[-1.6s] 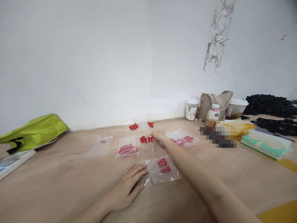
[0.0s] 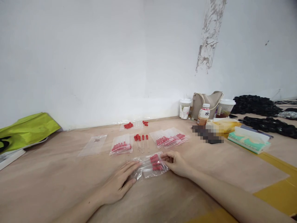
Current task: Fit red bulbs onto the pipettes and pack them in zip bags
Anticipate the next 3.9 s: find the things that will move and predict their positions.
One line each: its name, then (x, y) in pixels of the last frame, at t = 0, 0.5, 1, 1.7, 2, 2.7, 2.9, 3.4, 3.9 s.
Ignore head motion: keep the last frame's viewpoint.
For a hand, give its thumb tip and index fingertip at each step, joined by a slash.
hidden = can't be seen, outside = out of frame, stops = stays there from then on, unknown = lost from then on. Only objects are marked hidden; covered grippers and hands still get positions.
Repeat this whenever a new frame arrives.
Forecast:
clear zip bag of red-bulb pipettes: (152, 166) (152, 165) (152, 165) (152, 165) (152, 165) (153, 166) (154, 167) (153, 167) (155, 174)
pipette with red bulb: (148, 142) (148, 142) (148, 137) (173, 150) (173, 151) (164, 161) (161, 163) hidden hidden
left hand: (134, 179)/(142, 164) (135, 180)/(142, 169) (134, 180)/(143, 170) (134, 179)/(142, 169) (134, 179)/(142, 169) (134, 181)/(142, 169) (134, 182)/(142, 170) (135, 183)/(143, 171) (136, 187)/(146, 174)
right hand: (162, 162)/(160, 161) (157, 141)/(156, 140) (145, 130)/(145, 127) (175, 146)/(178, 142) (174, 147)/(177, 144) (167, 161)/(169, 159) (166, 163)/(165, 161) (165, 166)/(161, 156) (161, 162)/(167, 163)

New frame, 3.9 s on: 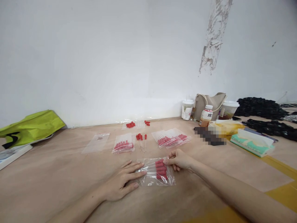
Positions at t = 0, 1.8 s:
clear zip bag of red-bulb pipettes: (157, 172) (172, 137)
empty clear zip bag: (97, 142) (153, 185)
left hand: (138, 185)/(148, 172) (132, 180)/(144, 171)

